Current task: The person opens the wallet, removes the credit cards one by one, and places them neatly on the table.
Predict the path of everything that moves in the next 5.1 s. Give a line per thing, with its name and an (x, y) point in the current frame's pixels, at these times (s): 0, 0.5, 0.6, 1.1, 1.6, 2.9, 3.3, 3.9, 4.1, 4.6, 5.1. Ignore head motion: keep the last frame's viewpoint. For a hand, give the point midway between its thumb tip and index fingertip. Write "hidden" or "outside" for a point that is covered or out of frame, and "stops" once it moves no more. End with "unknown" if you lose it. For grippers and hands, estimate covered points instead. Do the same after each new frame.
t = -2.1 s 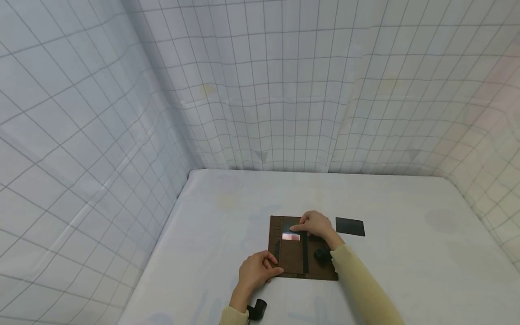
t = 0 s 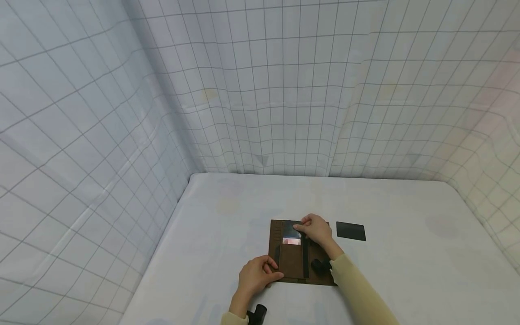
black credit card with silver chip: (292, 229) (293, 229) (293, 229) (294, 227) (294, 227) (297, 223) (301, 222) (308, 223) (310, 222) (340, 214) (369, 217)
right hand: (289, 225) (290, 224) (290, 224) (292, 221) (293, 221) (300, 216) (305, 218) (312, 224) (316, 224) (345, 219) (375, 222)

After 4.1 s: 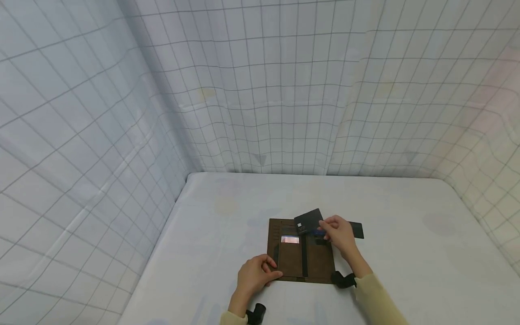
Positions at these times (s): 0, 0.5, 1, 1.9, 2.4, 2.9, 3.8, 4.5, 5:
black credit card with silver chip: (309, 221) (338, 212) (367, 215) (383, 230) stops
right hand: (314, 223) (343, 218) (372, 220) (390, 235) (392, 239) (391, 241) (387, 237) (305, 229) (291, 233)

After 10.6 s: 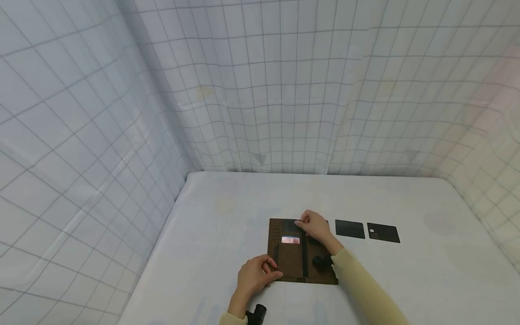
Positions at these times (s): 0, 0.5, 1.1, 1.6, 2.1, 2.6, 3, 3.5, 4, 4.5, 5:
plain black credit card: (292, 227) (292, 226) (292, 226) (295, 220) (299, 220) (306, 222) (314, 219) (340, 212) (373, 211) (398, 216) (409, 229)
right hand: (290, 222) (286, 225) (287, 223) (290, 213) (300, 215) (308, 221) (318, 219) (344, 214) (378, 215) (403, 221) (413, 233)

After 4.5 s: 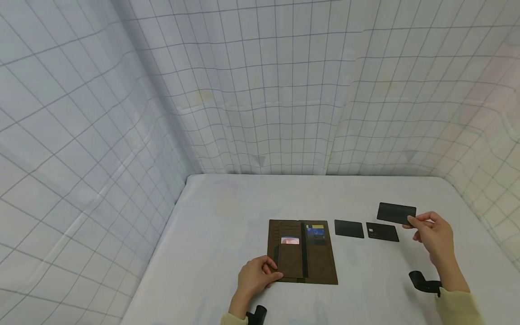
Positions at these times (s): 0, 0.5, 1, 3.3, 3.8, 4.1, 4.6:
plain black credit card: (396, 214) (408, 226) (417, 237) stops
right hand: (401, 218) (412, 230) (423, 243) (420, 241) (332, 230) (294, 240) (288, 241)

